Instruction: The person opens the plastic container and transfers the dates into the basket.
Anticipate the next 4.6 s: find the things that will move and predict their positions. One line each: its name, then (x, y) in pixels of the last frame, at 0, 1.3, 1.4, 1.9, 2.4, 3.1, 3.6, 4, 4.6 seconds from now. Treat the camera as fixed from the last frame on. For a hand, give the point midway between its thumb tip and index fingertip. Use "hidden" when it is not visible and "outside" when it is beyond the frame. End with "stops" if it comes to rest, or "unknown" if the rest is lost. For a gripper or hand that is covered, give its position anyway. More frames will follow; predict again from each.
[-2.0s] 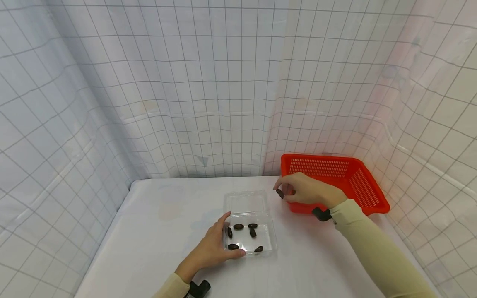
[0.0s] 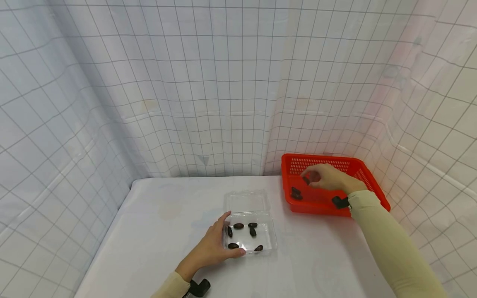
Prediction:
dark brown date: (306, 180) (304, 198) stops
right hand: (297, 182) (300, 188) (298, 188) (286, 197) (270, 209) (251, 226) (242, 232) (236, 237) (227, 246)

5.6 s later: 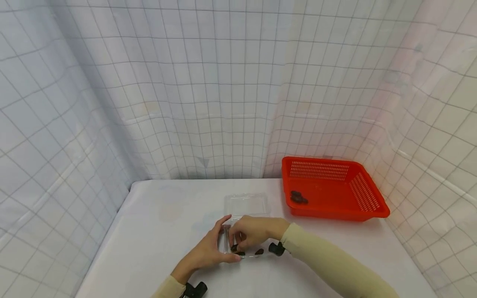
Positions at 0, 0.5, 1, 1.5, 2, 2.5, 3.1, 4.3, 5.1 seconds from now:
dark brown date: (234, 248) (238, 238) (243, 223) (255, 210) (267, 200) (283, 189) (296, 180) stops
right hand: (228, 247) (231, 239) (236, 225) (247, 211) (260, 203) (275, 192) (288, 184) (296, 175) (279, 189)

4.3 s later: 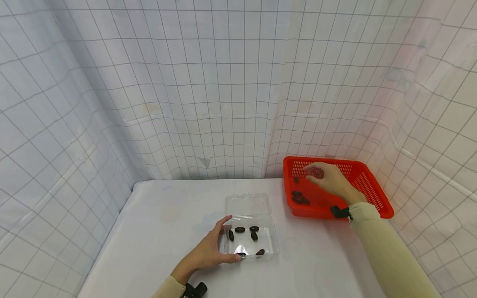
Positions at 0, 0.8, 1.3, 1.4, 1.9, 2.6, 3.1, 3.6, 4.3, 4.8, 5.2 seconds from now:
dark brown date: (241, 254) (241, 254) (241, 254) (241, 254) (241, 254) (241, 254) (241, 254) (239, 252) (250, 222) (266, 206) (282, 186)
right hand: (297, 175) (279, 189) (265, 205) (262, 207) (250, 225) (236, 246) (233, 254) (233, 252) (243, 223) (261, 207) (277, 190)

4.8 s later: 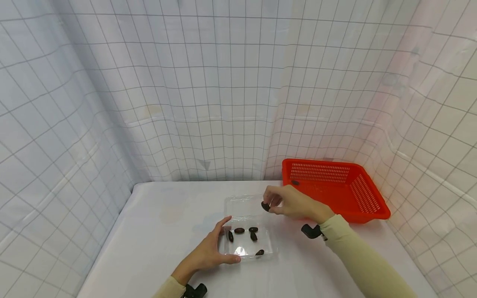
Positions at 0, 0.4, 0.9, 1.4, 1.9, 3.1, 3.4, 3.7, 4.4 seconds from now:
dark brown date: (265, 206) (281, 187) (294, 178) (300, 194) stops
right hand: (260, 207) (276, 191) (289, 181) (296, 177) (292, 179) (276, 189) (269, 198) (262, 209) (251, 237)

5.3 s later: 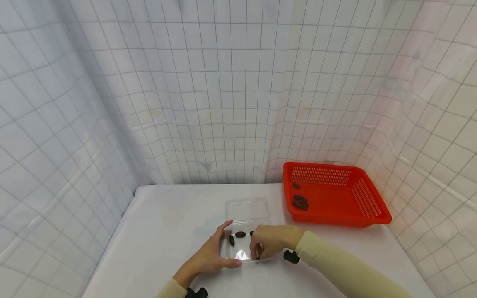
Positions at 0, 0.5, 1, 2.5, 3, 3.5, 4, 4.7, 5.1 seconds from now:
dark brown date: (258, 257) (251, 256) (251, 249) (276, 207) (286, 193) (294, 185) (298, 179) (296, 184) (296, 184)
right hand: (251, 258) (245, 256) (245, 250) (268, 210) (279, 194) (287, 186) (290, 180) (291, 177) (288, 179)

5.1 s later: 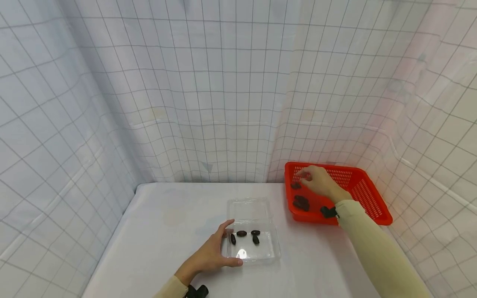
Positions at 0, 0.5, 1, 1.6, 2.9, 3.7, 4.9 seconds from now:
dark brown date: (241, 233) (241, 233) (241, 233) (241, 233) (246, 242) (245, 241) (261, 221)
right hand: (290, 179) (278, 187) (260, 204) (243, 227) (238, 245) (237, 242) (252, 222)

